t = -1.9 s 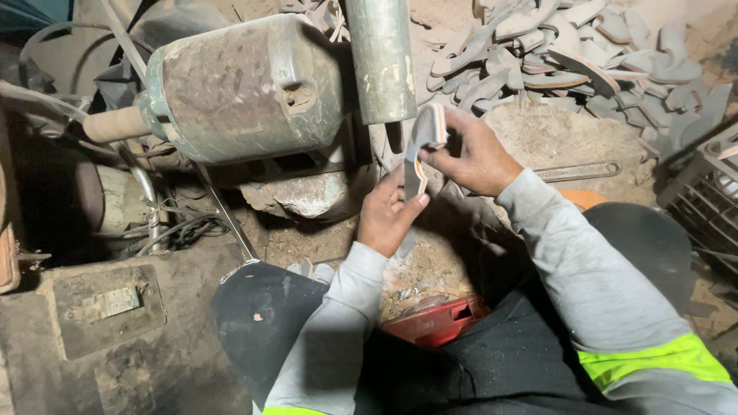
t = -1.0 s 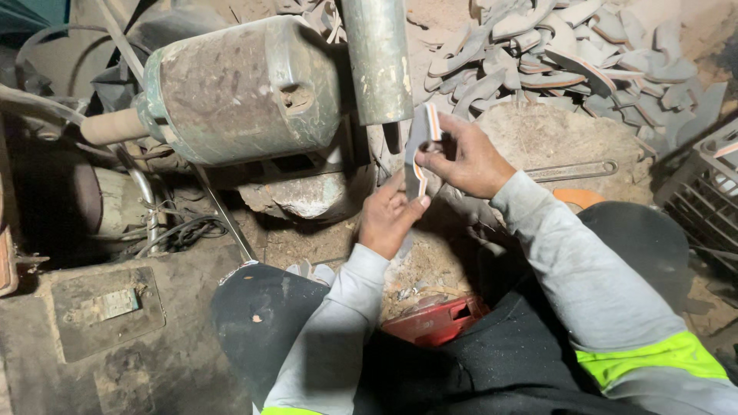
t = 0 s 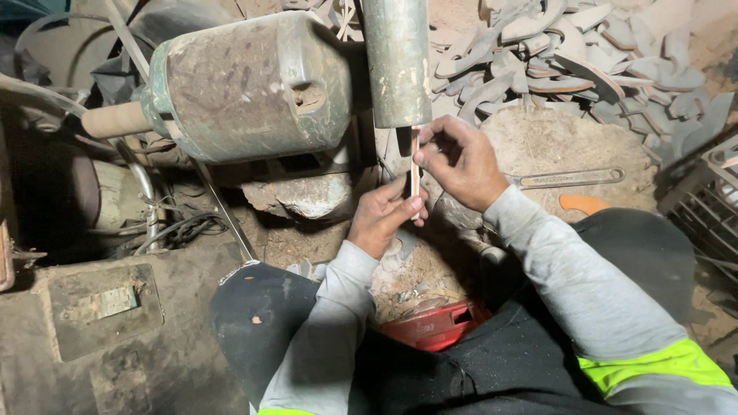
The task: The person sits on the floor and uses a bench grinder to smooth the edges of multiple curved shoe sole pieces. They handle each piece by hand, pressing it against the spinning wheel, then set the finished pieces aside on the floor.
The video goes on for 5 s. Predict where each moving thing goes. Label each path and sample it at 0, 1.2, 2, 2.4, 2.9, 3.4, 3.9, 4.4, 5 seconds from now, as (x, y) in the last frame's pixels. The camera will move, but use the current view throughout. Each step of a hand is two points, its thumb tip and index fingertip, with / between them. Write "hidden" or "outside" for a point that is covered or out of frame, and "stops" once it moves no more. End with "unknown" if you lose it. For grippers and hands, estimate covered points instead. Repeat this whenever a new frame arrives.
curved grey layered sole piece: (415, 164) (411, 189) (413, 188) (412, 201) (275, 232) hidden hidden hidden hidden
left hand: (418, 203)/(425, 183) (421, 230)/(401, 205) (428, 230)/(413, 201) (404, 243)/(380, 210) (331, 265)/(308, 251) unknown
right hand: (419, 157)/(424, 144) (424, 195)/(418, 180) (420, 188)/(415, 169) (439, 212)/(430, 196) (467, 216)/(470, 199) (450, 217)/(453, 201) (452, 206)/(451, 191) (452, 62)/(450, 76) (429, 51)/(450, 54)

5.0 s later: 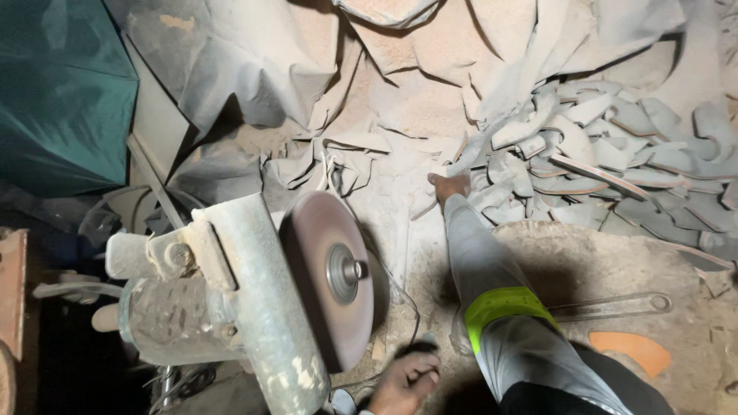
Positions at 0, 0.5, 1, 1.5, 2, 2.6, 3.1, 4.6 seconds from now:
curved grey sole piece: (466, 158) (447, 203) (432, 292) (429, 341) (434, 344) (431, 347) hidden hidden
bunch of curved grey sole pieces: hidden hidden hidden (465, 186) (464, 187) (433, 214) (408, 351) (427, 354)
left hand: (437, 376)/(439, 361) (411, 352)/(406, 334) (411, 365)/(399, 343) (418, 382)/(406, 354) (428, 395)/(415, 357) (421, 387)/(410, 352) (403, 384)/(391, 383) (420, 397)/(405, 355)
right hand: (423, 169)/(448, 164) (419, 215)/(436, 201) (413, 289)/(423, 275) (447, 184)/(466, 179) (450, 190)/(459, 183) (417, 229)/(423, 227) (415, 352)/(386, 327) (521, 193)/(509, 185)

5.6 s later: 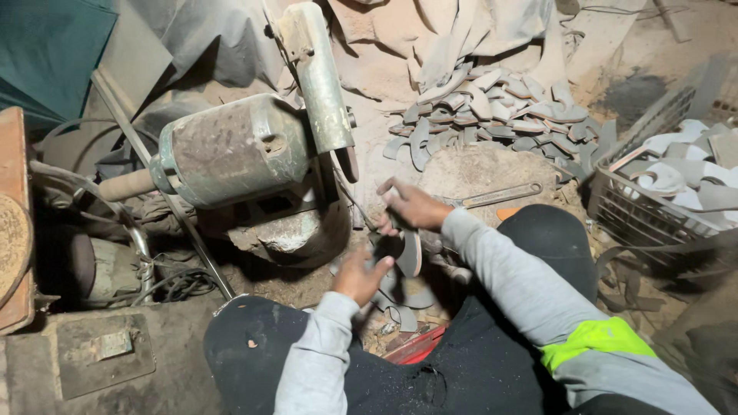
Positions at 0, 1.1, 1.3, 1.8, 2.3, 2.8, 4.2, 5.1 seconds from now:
curved grey layered sole piece: (409, 248) (376, 188) (376, 188) (380, 195) (376, 191) (383, 192) (381, 183) (374, 190)
left hand: (389, 259)/(364, 237) (379, 206)/(388, 211) (377, 203)/(387, 207) (385, 219)/(390, 219) (379, 211)/(388, 213) (391, 221)/(393, 215) (437, 200)/(440, 212) (376, 220)/(365, 210)
right hand: (377, 193)/(372, 190) (364, 147)/(367, 143) (363, 146)/(368, 144) (367, 157)/(373, 155) (364, 150)/(368, 150) (367, 157)/(373, 154) (373, 163)/(375, 160) (382, 174)/(380, 168)

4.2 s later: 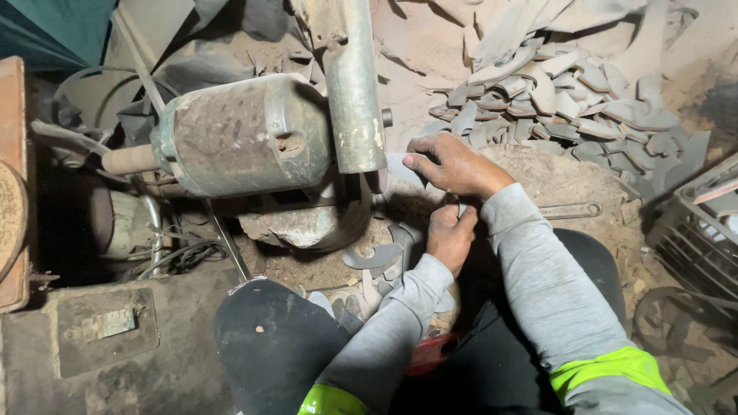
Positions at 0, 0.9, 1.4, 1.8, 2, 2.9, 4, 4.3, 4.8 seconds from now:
curved grey layered sole piece: (413, 182) (404, 187) (409, 194) (409, 189) (411, 182) (410, 198) (415, 211) (413, 205) (408, 180)
left hand: (475, 209)/(476, 223) (402, 218)/(390, 205) (434, 222)/(437, 209) (438, 211)/(448, 201) (436, 204)/(446, 194) (440, 225)/(452, 217) (431, 242)/(429, 236) (434, 234)/(435, 228) (436, 203)/(448, 199)
right hand: (407, 161)/(411, 155) (415, 173)/(415, 164) (408, 165)/(419, 166) (403, 158)/(410, 160) (403, 148)/(412, 153) (406, 172)/(409, 167) (417, 196)/(420, 191) (416, 184)/(416, 179) (399, 146)/(408, 141)

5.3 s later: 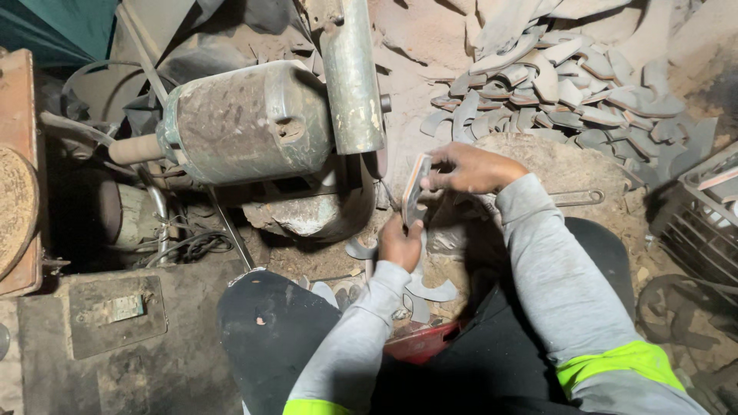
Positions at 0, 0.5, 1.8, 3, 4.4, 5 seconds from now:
curved grey layered sole piece: (413, 194) (420, 197) (423, 189) (420, 195) (418, 174) (414, 151)
left hand: (422, 220)/(418, 213) (421, 207)/(418, 205) (435, 223)/(425, 226) (422, 224)/(416, 221) (474, 188)/(469, 177) (475, 147)/(488, 127)
right hand: (424, 182)/(428, 159) (435, 195)/(427, 171) (423, 172)/(418, 163) (423, 173)/(418, 171) (417, 173)/(430, 168) (416, 150)/(424, 147)

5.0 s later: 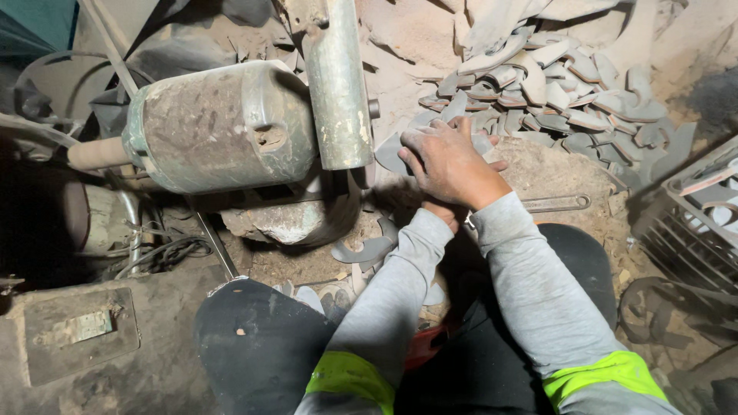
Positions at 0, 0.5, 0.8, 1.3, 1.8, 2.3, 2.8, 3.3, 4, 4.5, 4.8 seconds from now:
curved grey layered sole piece: (401, 156) (396, 153) (392, 156) (389, 142) (387, 147) (422, 193) (401, 165) (399, 153) (396, 162) (390, 131) (391, 155)
left hand: (464, 152)/(477, 132) (458, 165)/(469, 151) (430, 194)/(435, 186) (407, 185)/(401, 198) (417, 195)/(412, 203) (463, 210)/(463, 214) (460, 199)/(459, 195) (525, 143)/(532, 120) (436, 204)/(429, 208) (408, 180)/(415, 178) (439, 198)/(444, 201)
right hand: (404, 154)/(412, 151) (402, 152)/(414, 149) (399, 153)/(409, 147) (389, 133)/(398, 132) (389, 146)/(401, 140) (416, 184)/(423, 184) (401, 160)/(415, 156) (403, 156)/(417, 153) (394, 151)/(408, 142) (387, 117)/(397, 110) (392, 153)/(399, 143)

